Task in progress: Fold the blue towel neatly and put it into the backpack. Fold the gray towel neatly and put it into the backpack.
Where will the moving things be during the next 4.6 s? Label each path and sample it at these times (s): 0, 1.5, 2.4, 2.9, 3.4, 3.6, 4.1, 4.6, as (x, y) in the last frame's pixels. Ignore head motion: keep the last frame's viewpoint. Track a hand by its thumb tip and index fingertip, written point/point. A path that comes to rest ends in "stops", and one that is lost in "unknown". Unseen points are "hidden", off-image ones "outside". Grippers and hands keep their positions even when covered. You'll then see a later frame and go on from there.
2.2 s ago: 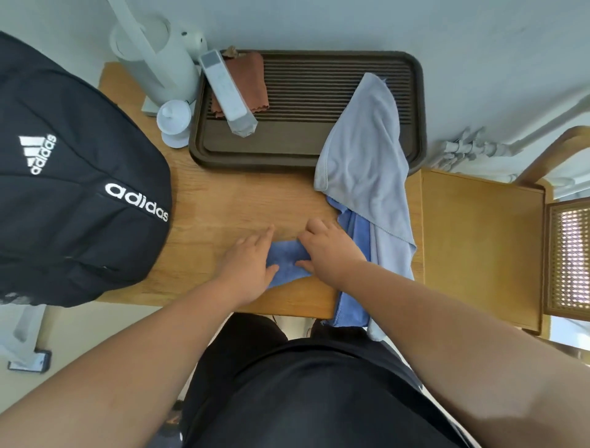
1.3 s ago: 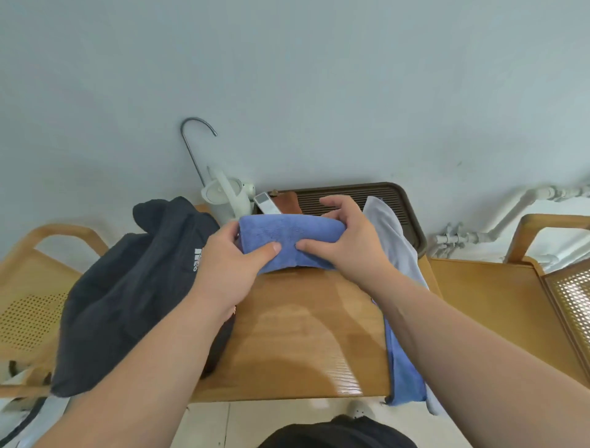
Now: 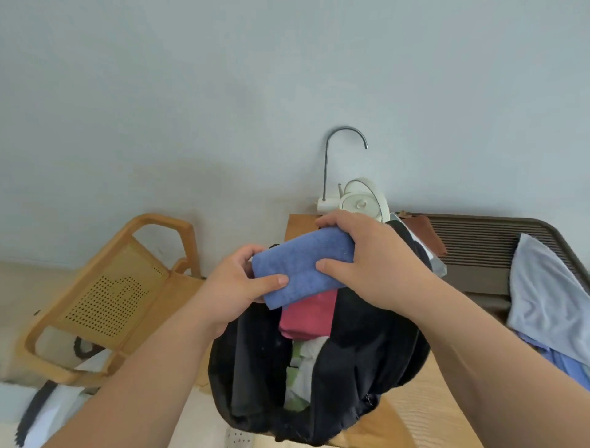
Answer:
folded blue towel: (302, 266) (294, 344) (307, 344) (314, 344) (319, 346) (311, 356) (269, 411) hidden
black Adidas backpack: (318, 346) (322, 320) (326, 315) (328, 317) (325, 312) (308, 314) (316, 333) (316, 333)
left hand: (285, 277)/(277, 260) (225, 352)/(245, 334) (225, 349)/(236, 334) (230, 348)/(240, 333) (229, 351)/(248, 333) (252, 313)/(266, 305) (409, 337)/(414, 298) outside
right hand: (321, 260)/(315, 220) (306, 354)/(318, 355) (307, 347)/(293, 364) (287, 350)/(308, 334) (279, 366)/(303, 331) (274, 311)/(295, 291) (439, 379)/(476, 347) outside

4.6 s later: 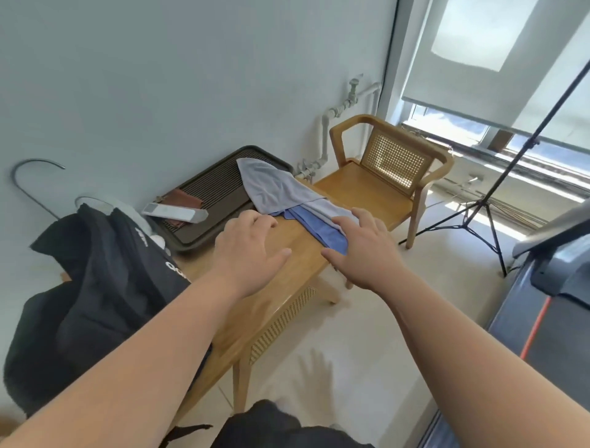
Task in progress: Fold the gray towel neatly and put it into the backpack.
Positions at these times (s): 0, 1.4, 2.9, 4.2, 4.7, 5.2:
gray towel: (281, 191) (288, 181) (307, 229) (302, 227) (297, 223) (290, 230)
left hand: (289, 247)/(274, 222) (301, 207)/(292, 194) (276, 219)/(268, 243) (237, 240)/(240, 251) (257, 249)/(237, 252) (268, 285)/(231, 294)
right hand: (322, 248)/(334, 216) (337, 216)/(334, 215) (356, 189)/(356, 191) (298, 178)/(301, 182) (296, 201)/(291, 194) (310, 239)/(290, 229)

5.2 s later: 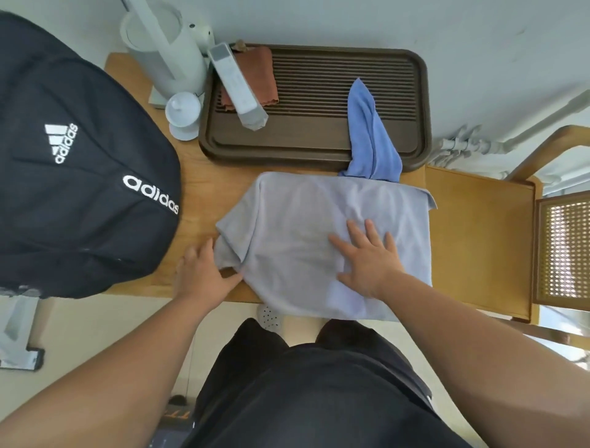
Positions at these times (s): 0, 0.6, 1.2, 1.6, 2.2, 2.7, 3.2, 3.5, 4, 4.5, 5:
gray towel: (324, 242) (318, 241) (307, 241) (329, 235) (330, 237) (263, 257) (306, 254) (324, 247) (339, 246) (345, 246) (345, 244)
left hand: (244, 271)/(209, 240) (214, 237)/(217, 246) (234, 240)/(256, 216) (256, 276)/(247, 260) (236, 280)/(222, 284) (172, 275)/(163, 275) (239, 298)/(226, 299) (276, 308)/(271, 302) (309, 309)/(308, 304) (341, 296)/(327, 298) (269, 268)/(261, 277)
right hand: (337, 270)/(333, 233) (269, 259)/(284, 235) (239, 189)/(249, 197) (254, 231)/(255, 236) (281, 227)/(286, 232) (205, 172)/(206, 171) (287, 200)/(274, 170) (300, 190)/(301, 170) (327, 206)/(335, 190) (336, 205)/(342, 185) (304, 258)/(298, 225)

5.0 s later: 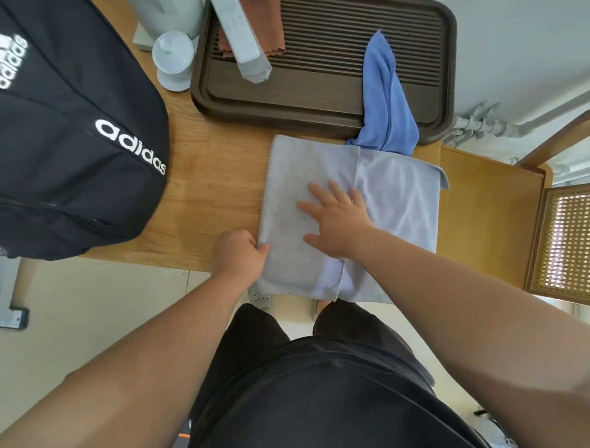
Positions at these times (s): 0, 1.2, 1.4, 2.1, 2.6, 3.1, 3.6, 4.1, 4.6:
gray towel: (348, 220) (288, 216) (293, 215) (292, 220) (286, 221) (314, 223) (321, 226) (364, 227) (335, 223)
left hand: (265, 241)/(255, 250) (284, 268)/(276, 208) (287, 274)/(277, 209) (286, 278)/(261, 267) (242, 276)/(229, 275) (322, 280)/(311, 277) (334, 287)/(328, 288) (371, 300)/(361, 292) (372, 295)/(379, 295)
right hand: (303, 232)/(299, 197) (312, 255)/(334, 197) (328, 275)/(340, 197) (275, 205)/(284, 176) (274, 185)/(277, 165) (350, 155)/(342, 166) (357, 194)/(356, 186) (417, 158)/(401, 160) (394, 209)/(390, 204)

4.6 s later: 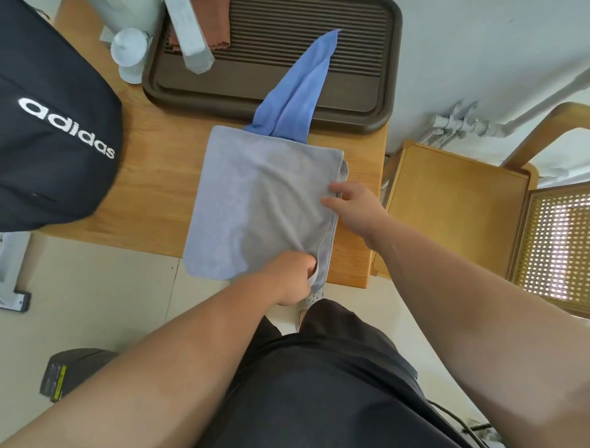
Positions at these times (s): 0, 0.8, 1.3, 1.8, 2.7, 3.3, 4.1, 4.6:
gray towel: (265, 208) (273, 213) (273, 212) (271, 212) (257, 227) (254, 230) (253, 176) (255, 208)
left hand: (303, 282)/(303, 280) (318, 283)/(322, 280) (245, 178)/(232, 153) (235, 147)/(231, 144) (180, 152)/(159, 161) (171, 151)/(174, 127) (181, 102)/(180, 106) (176, 219)/(172, 221)
right hand: (324, 195)/(327, 191) (338, 199)/(342, 204) (338, 170)/(347, 158) (341, 167)/(338, 162) (342, 162)/(353, 168) (353, 190)/(353, 191) (348, 133)/(344, 134) (327, 250)/(321, 243)

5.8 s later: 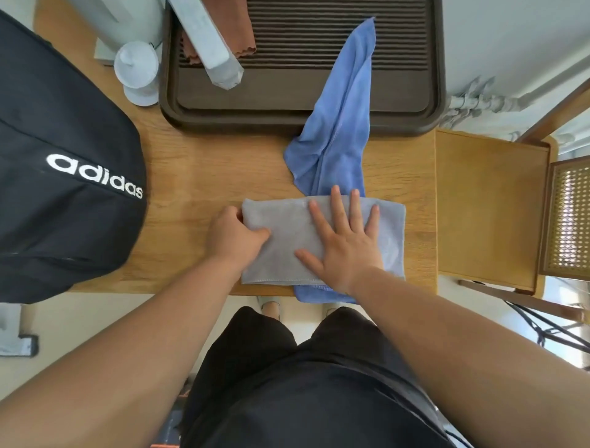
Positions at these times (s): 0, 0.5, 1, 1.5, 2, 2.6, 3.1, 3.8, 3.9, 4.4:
gray towel: (323, 241) (322, 240) (321, 241) (322, 243) (346, 240) (376, 242) (371, 241) (366, 240) (364, 240) (379, 236)
left hand: (269, 228)/(250, 220) (258, 226)/(256, 222) (258, 203)/(254, 204) (259, 231)/(259, 228) (310, 212)/(315, 194) (413, 228)/(404, 215) (383, 274)/(355, 203) (371, 243)/(338, 206) (353, 243)/(327, 225) (355, 242)/(344, 231)
right hand: (298, 248)/(314, 199) (295, 248)/(315, 198) (295, 247)/(315, 198) (301, 249)/(328, 203) (352, 227)/(355, 206) (420, 213)/(410, 190) (396, 236)/(398, 211) (371, 236)/(370, 196) (372, 221)/(368, 191) (399, 224)/(403, 220)

